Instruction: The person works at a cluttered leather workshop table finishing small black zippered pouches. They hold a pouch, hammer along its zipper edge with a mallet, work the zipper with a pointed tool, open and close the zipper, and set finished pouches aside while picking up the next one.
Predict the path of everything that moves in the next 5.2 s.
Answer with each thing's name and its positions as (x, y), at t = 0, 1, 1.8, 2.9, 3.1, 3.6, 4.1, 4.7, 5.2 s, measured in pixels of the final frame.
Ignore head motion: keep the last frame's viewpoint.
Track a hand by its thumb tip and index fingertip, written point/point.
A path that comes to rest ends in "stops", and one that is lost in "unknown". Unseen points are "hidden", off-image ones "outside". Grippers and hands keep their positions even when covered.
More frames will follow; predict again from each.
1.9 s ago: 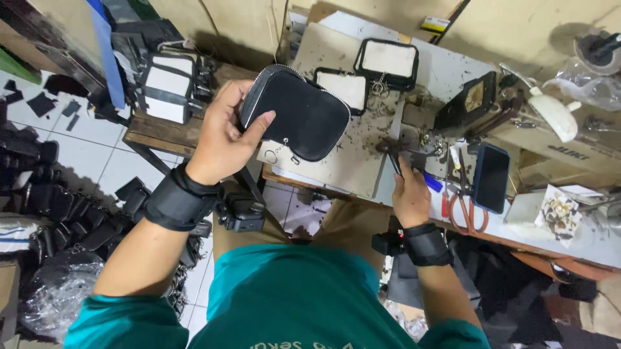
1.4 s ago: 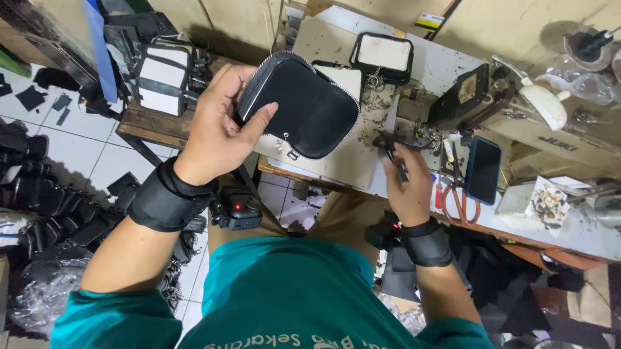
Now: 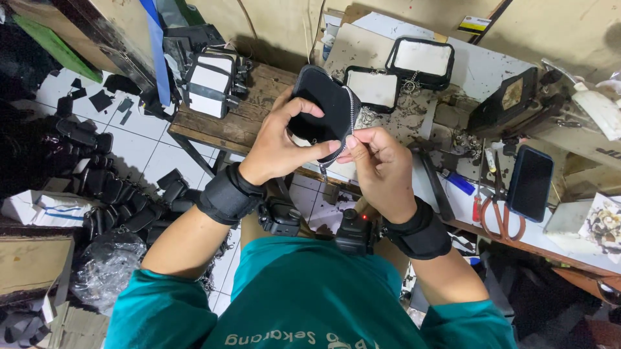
black zippered pouch: (325, 109) (317, 108) (310, 103) (332, 117) (333, 129) (338, 144) (358, 150) (359, 153) (362, 156)
left hand: (336, 147)/(322, 112) (309, 121)/(304, 105) (285, 101)/(269, 77) (312, 106)/(313, 84) (314, 115)/(321, 90) (300, 98)/(329, 96) (330, 83)/(356, 100) (310, 117)/(328, 95) (315, 122)/(335, 111)
right hand: (351, 141)/(349, 140) (348, 139)/(347, 138) (385, 125)/(401, 94) (362, 123)/(368, 90) (360, 121)/(373, 97) (368, 132)/(370, 128) (397, 146)/(400, 152) (401, 132)/(406, 126) (402, 129)/(406, 126)

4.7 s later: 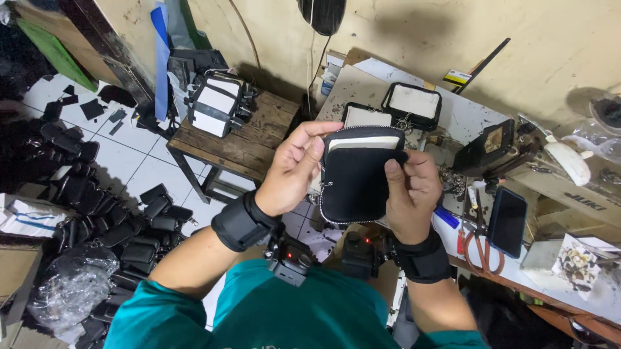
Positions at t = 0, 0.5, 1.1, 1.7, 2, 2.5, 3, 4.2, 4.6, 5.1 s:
black zippered pouch: (359, 175) (362, 179) (360, 179) (360, 179) (358, 177) (348, 178) (347, 183) (360, 200) (347, 205) (339, 197)
left hand: (321, 140)/(338, 122) (325, 144)/(342, 137) (324, 145)/(343, 135) (336, 152)/(342, 139) (334, 147)/(339, 134) (319, 145)/(323, 134) (319, 147)/(323, 137) (340, 162)/(340, 152) (355, 167)/(360, 162) (322, 175)/(322, 176)
right hand: (396, 161)/(400, 157) (397, 158)/(401, 156) (393, 157)/(399, 156) (391, 158)/(396, 156) (387, 158)/(390, 153) (382, 160)/(389, 163) (380, 161)/(385, 166) (388, 154)/(383, 155) (368, 166)/(361, 175) (355, 187)/(363, 179)

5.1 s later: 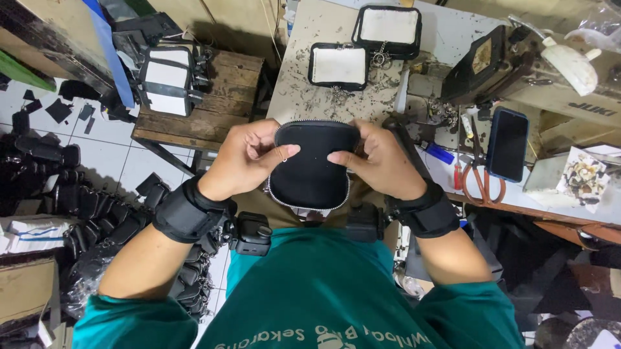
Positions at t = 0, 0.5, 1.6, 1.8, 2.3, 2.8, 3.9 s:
black zippered pouch: (311, 167) (311, 171) (301, 173) (306, 163) (319, 142) (326, 140) (329, 141)
dark metal hammer: (408, 145) (408, 145) (408, 145) (408, 145) (408, 145) (400, 139) (342, 128)
left hand: (288, 146)/(288, 147) (285, 150)/(281, 149) (302, 136)/(303, 129) (308, 122)/(304, 125) (311, 147)/(294, 135) (310, 133)/(309, 129) (312, 135)/(310, 131)
right hand: (326, 152)/(333, 142) (335, 152)/(344, 153) (341, 152)/(347, 148) (337, 150)/(348, 156) (340, 155)/(348, 158) (407, 153)/(412, 148) (358, 147)/(356, 124)

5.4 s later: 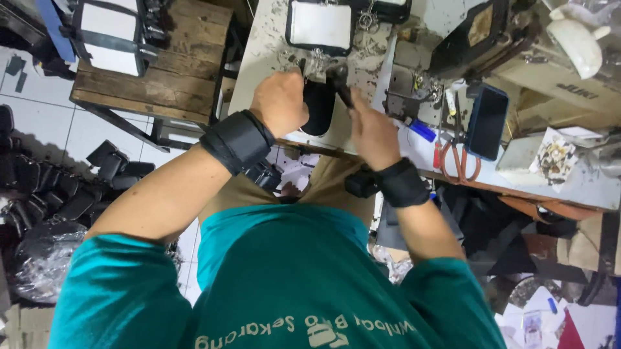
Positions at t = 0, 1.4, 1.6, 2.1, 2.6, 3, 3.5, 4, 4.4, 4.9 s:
dark metal hammer: (344, 93) (344, 130) (342, 125) (328, 129) (326, 126) (328, 110) (332, 97) (342, 88) (342, 93) (348, 94)
left hand: (298, 103)/(293, 92) (292, 98)/(286, 110) (293, 98)/(285, 109) (289, 104)/(289, 113) (287, 106)/(290, 117) (296, 112)/(291, 115) (295, 110)/(291, 105) (299, 109)/(297, 98) (299, 105)/(295, 97) (301, 103)/(297, 89)
right hand: (354, 111)/(353, 85) (350, 150)/(353, 124) (350, 146)/(352, 120) (339, 146)/(336, 118) (334, 144)/(333, 117) (338, 126)/(334, 102) (340, 117)/(340, 90) (351, 109)/(352, 83) (352, 114)/(350, 92) (357, 116)/(358, 91)

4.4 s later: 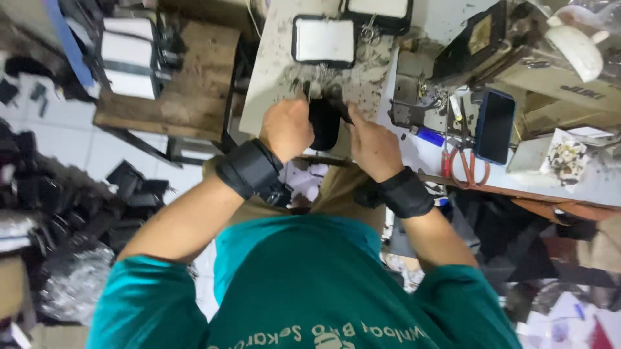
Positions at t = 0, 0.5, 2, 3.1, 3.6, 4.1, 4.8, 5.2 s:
black zippered pouch: (322, 122) (322, 121) (317, 115) (303, 91) (297, 70) (333, 101) (325, 125) (321, 132)
dark metal hammer: (343, 111) (352, 111) (330, 143) (367, 111) (387, 116) (450, 208) stops
left hand: (303, 122)/(299, 114) (305, 120)/(301, 107) (296, 118)/(291, 129) (281, 100)/(277, 72) (265, 93)/(257, 61) (319, 112)/(308, 70) (354, 186)/(310, 68) (318, 115)/(303, 55)
right hand: (354, 130)/(352, 108) (359, 131)/(359, 108) (346, 164)/(344, 139) (378, 134)/(378, 106) (385, 131)/(390, 110) (374, 110)/(372, 74) (334, 173)/(343, 92) (393, 104)/(341, 68)

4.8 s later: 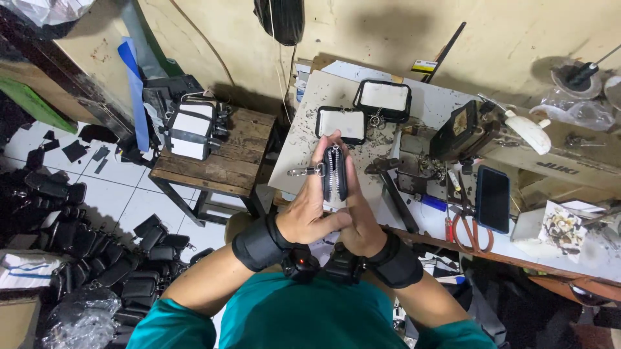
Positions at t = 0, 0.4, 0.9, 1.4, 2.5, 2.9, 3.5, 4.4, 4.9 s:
black zippered pouch: (334, 174) (331, 181) (341, 184) (335, 177) (328, 166) (327, 171) (324, 175) (344, 222) (340, 197)
left hand: (354, 219)/(325, 138) (329, 170)/(321, 130) (333, 174)/(339, 157) (317, 174)/(326, 163) (320, 149)/(324, 147) (324, 163)/(325, 150) (315, 190)/(311, 131) (342, 252)/(362, 225) (351, 227)/(355, 176)
right hand: (339, 209)/(347, 154) (381, 162)/(346, 140) (355, 155)/(350, 155) (353, 163)/(346, 160) (349, 178)/(349, 167) (346, 188)/(349, 177) (307, 203)/(334, 155) (333, 234)/(340, 203) (443, 225)/(455, 214)

